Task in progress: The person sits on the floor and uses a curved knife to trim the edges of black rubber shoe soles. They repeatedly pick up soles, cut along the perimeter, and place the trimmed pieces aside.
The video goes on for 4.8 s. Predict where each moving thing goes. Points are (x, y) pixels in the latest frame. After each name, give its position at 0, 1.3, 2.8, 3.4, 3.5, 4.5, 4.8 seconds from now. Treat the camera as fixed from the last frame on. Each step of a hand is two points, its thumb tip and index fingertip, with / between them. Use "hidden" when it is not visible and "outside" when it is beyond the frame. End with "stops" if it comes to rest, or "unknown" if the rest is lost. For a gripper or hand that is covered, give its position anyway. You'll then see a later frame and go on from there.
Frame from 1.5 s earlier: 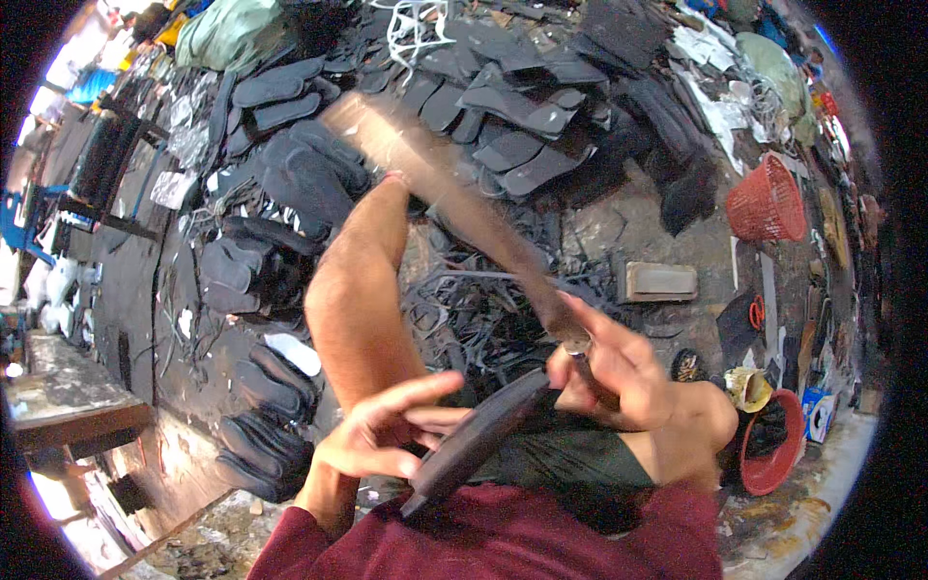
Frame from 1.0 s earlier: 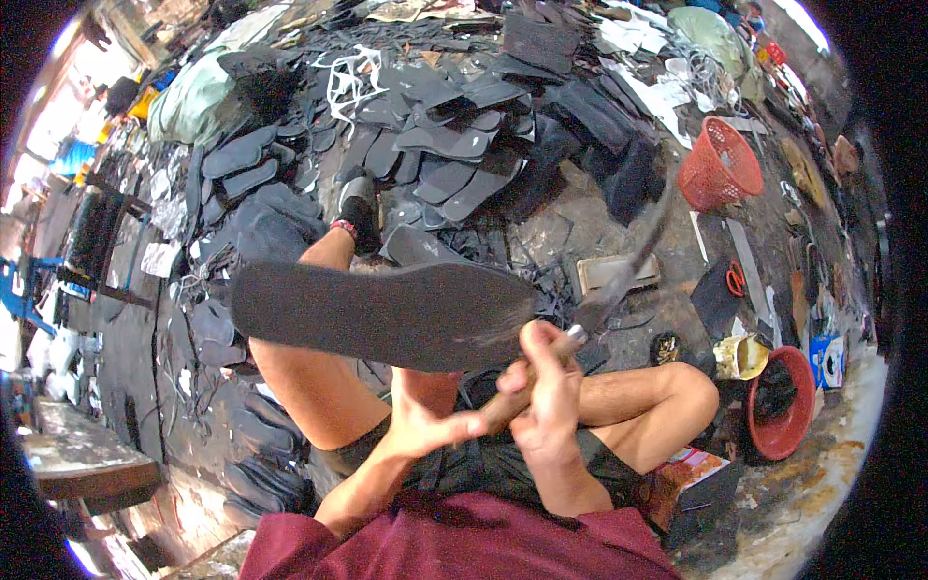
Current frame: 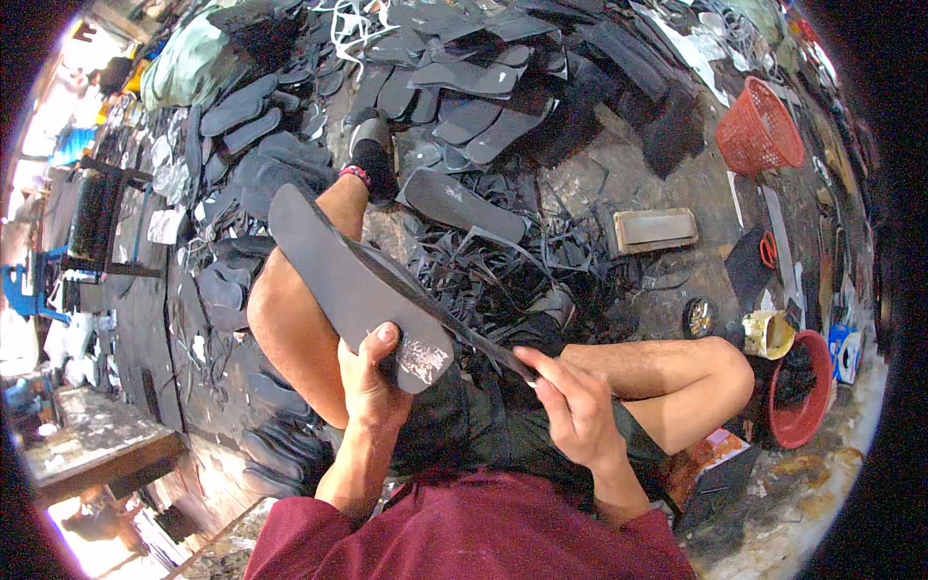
curved knife with wooden handle: (467, 336) (662, 215) (499, 216) (536, 171) (564, 237) (403, 317) (377, 327)
black rubber sole with white patch: (355, 287) (351, 124) hidden hidden hidden hidden hidden
black rubber sole with white scuff: (464, 207) hidden (456, 226) (300, 241) (306, 276) (373, 403) (371, 402)
left hand: (385, 323)/(387, 297) (350, 270)/(346, 219) (370, 213)/(358, 187) (217, 302)/(201, 262) (222, 282)/(222, 245) (340, 344)/(355, 327) (359, 363)/(371, 337)
right hand: (540, 383)/(528, 354) (652, 223)/(620, 211) (507, 234)/(510, 221) (537, 247)/(545, 240) (559, 267)/(571, 245) (497, 362)/(468, 326) (497, 330)/(454, 300)

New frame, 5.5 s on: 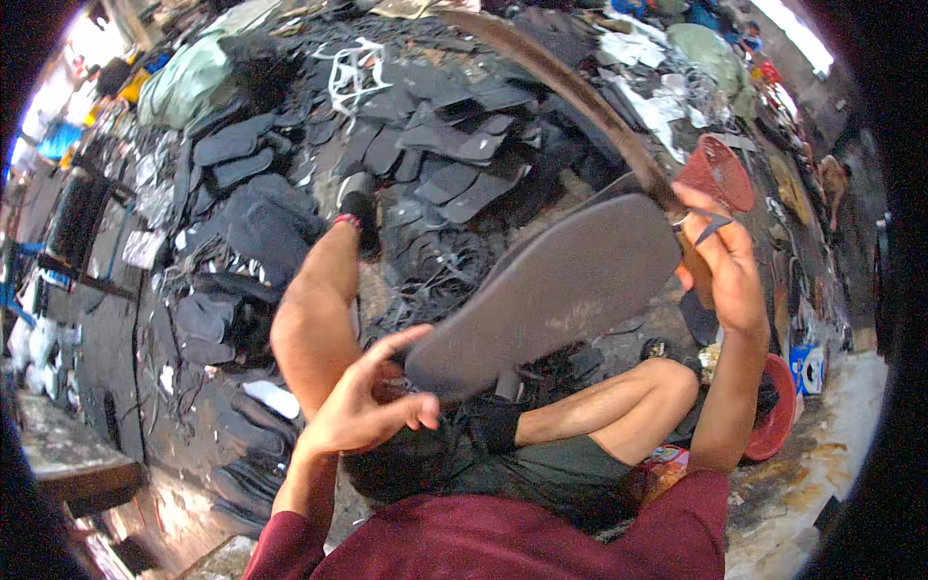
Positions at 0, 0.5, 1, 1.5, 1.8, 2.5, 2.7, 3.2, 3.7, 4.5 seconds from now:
curved knife with wooden handle: (616, 133) (608, 135) (541, 264) (461, 369) (397, 323) (417, 406) (440, 421) (368, 360) (409, 214) (442, 372)
black rubber sole with white scuff: (548, 294) (597, 175) (440, 279) (388, 347) (395, 362) (372, 459) (374, 452) (367, 443) (303, 316) (385, 330)
left hand: (426, 398)/(410, 325) (553, 357)/(546, 337) (442, 278)/(450, 255) (415, 376)/(406, 344) (425, 411)/(413, 371) (323, 362)/(342, 360) (336, 372)/(353, 365) (387, 394)/(389, 379) (341, 385)/(332, 297) (410, 387)/(403, 360)
right hand: (692, 217)/(664, 189) (633, 163)/(608, 137) (583, 363)/(580, 315) (530, 418)/(519, 391) (450, 357)/(437, 325) (482, 436)/(467, 412) (497, 449)/(486, 424) (446, 347)/(407, 306) (513, 315)/(483, 286) (503, 413)/(492, 384)

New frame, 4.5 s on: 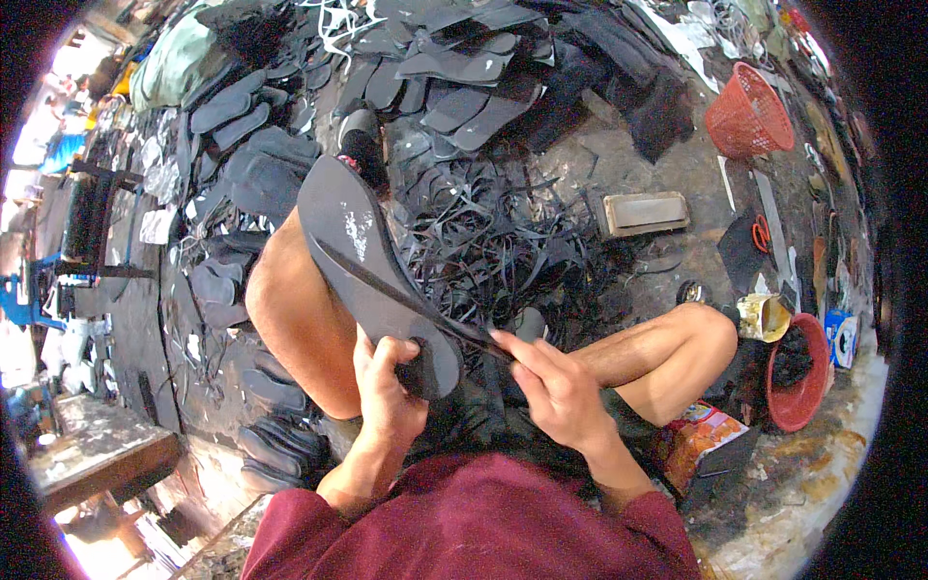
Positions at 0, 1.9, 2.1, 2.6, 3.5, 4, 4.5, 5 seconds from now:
curved knife with wooden handle: (442, 320) (620, 208) (618, 202) (615, 210) (527, 322) (455, 308) (394, 270) (377, 169)
black rubber sole with two white marks: (457, 109) (457, 109) (457, 109) (519, 142) (345, 237) (339, 290) (347, 298) (365, 292)
plain black rubber sole: (494, 116) (494, 116) (494, 116) (564, 146) (410, 169) (416, 224) (439, 247) (451, 200)
left hand: (404, 339)/(398, 308) (294, 104)/(281, 107) (419, 125)/(398, 115) (509, 159)/(503, 163) (376, 243)/(363, 233) (382, 303)/(356, 287) (382, 330)/(351, 306) (387, 335)/(367, 309)
right hand: (514, 367)/(499, 333) (606, 232)/(600, 225) (600, 233)/(596, 226) (599, 232)/(596, 227) (563, 385)/(553, 356) (507, 366)/(498, 340) (456, 344)/(453, 312) (403, 258)/(401, 208)

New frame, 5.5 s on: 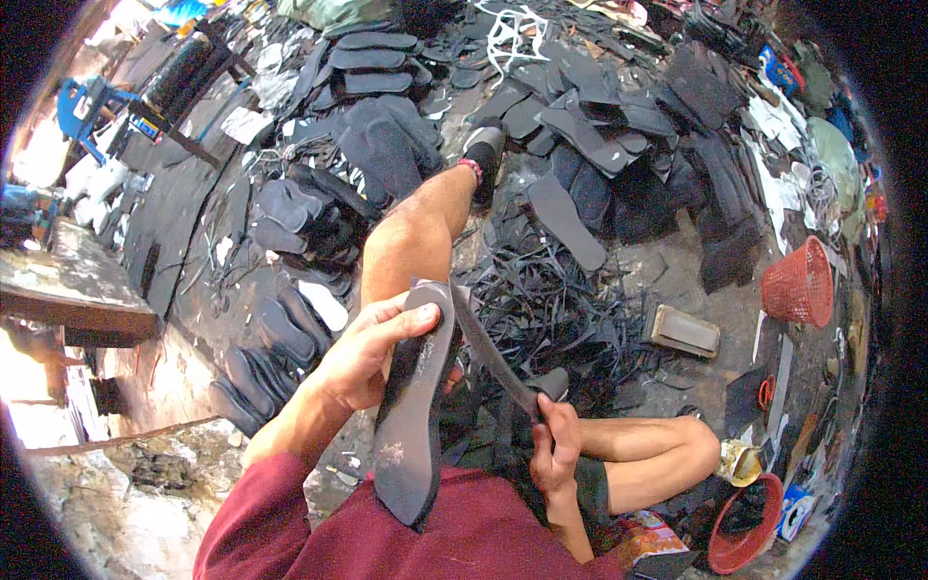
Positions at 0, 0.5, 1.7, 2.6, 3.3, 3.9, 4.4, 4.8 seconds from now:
curved knife with wooden handle: (503, 371) (467, 333) (549, 376) (477, 247) (474, 367) (450, 307) (544, 247) (549, 376)
black rubber sole with two white marks: (413, 406) (429, 385) (503, 262) (475, 344) (427, 359) (434, 358) (466, 256) (502, 262)
left hand: (430, 304)/(450, 309) (461, 347)/(468, 336) (509, 315)/(504, 276) (446, 319)/(448, 285) (401, 319)/(413, 315) (436, 344)/(441, 332) (459, 330)/(470, 285) (507, 291)/(507, 283)
right hand: (534, 424)/(539, 397) (543, 386)/(534, 352) (577, 440)/(582, 412) (530, 318)/(520, 278) (551, 407)/(559, 365) (522, 339)/(502, 278) (602, 374)/(594, 324) (572, 447)/(581, 417)

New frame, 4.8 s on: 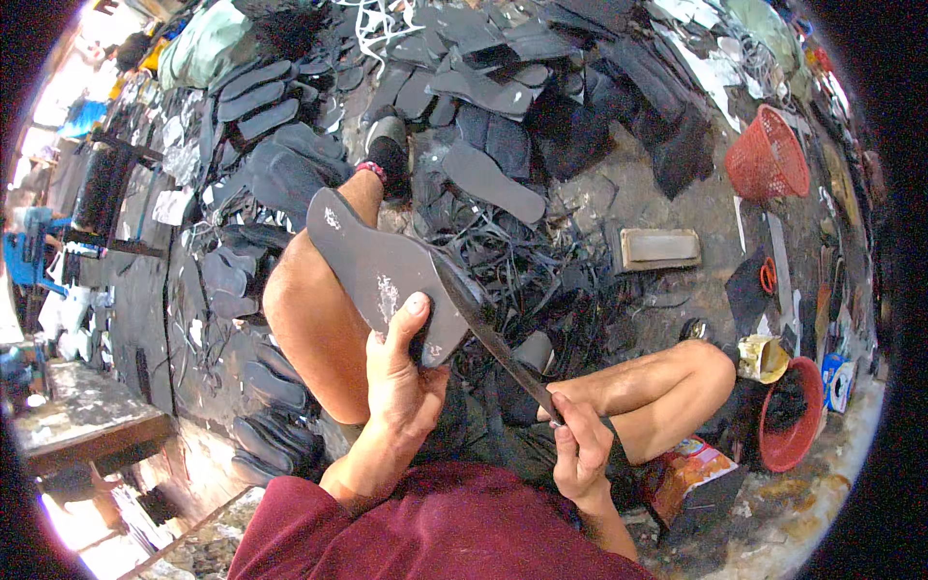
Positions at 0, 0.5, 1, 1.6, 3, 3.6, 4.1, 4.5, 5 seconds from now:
curved knife with wooden handle: (508, 360) (408, 284) (632, 225) (647, 170) (504, 378) (400, 329) (381, 346) (355, 335) (526, 332)
black rubber sole with two white marks: (389, 278) (391, 291) (497, 325) (248, 437) hidden hidden hidden hidden hidden
plain black rubber sole: (493, 181) (493, 181) (493, 181) (493, 181) (425, 406) (428, 425) (435, 451) (453, 433) (412, 246)
left hand: (414, 299)/(421, 286) (433, 354)/(419, 322) (434, 319)/(408, 271) (250, 414)/(227, 419) (340, 343)/(364, 331) (345, 347)/(365, 334) (363, 371)/(372, 354) (392, 385)/(404, 342) (428, 272)/(439, 262)
right hand: (557, 423)/(555, 392) (483, 337)/(467, 301) (554, 285)/(583, 243) (621, 191)/(619, 178) (554, 425)/(549, 397) (479, 373)/(457, 337) (486, 337)/(437, 308) (433, 323)/(392, 303) (547, 384)/(554, 334)

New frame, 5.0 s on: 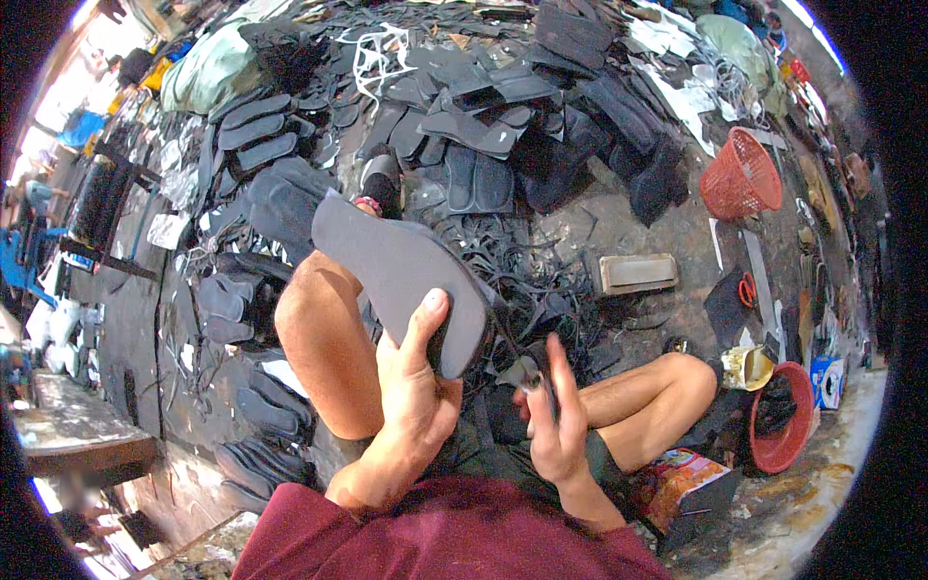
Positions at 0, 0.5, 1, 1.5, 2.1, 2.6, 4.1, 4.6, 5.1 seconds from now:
curved knife with wooden handle: (515, 348) (438, 327) (378, 258) (446, 406) (401, 386) (482, 335) (372, 253) (556, 199) (595, 233)
plain black rubber sole: (403, 278) (377, 332) (435, 389) (424, 461) (425, 480) (447, 465) (390, 328) (463, 304) (224, 357)
left hand: (430, 291)/(437, 284) (439, 377)/(424, 354) (421, 399)/(416, 350) (346, 350)/(366, 360) (388, 396)/(392, 379) (370, 399)/(412, 371) (413, 390)/(412, 347) (410, 386)/(453, 372) (245, 411)/(214, 406)
right hand: (536, 394)/(541, 349) (500, 376)/(489, 345) (440, 313)/(430, 275) (501, 437)/(487, 409) (496, 392)/(466, 362) (514, 350)/(480, 327) (430, 296)/(420, 269) (477, 254)/(493, 223) (572, 250)/(556, 225)

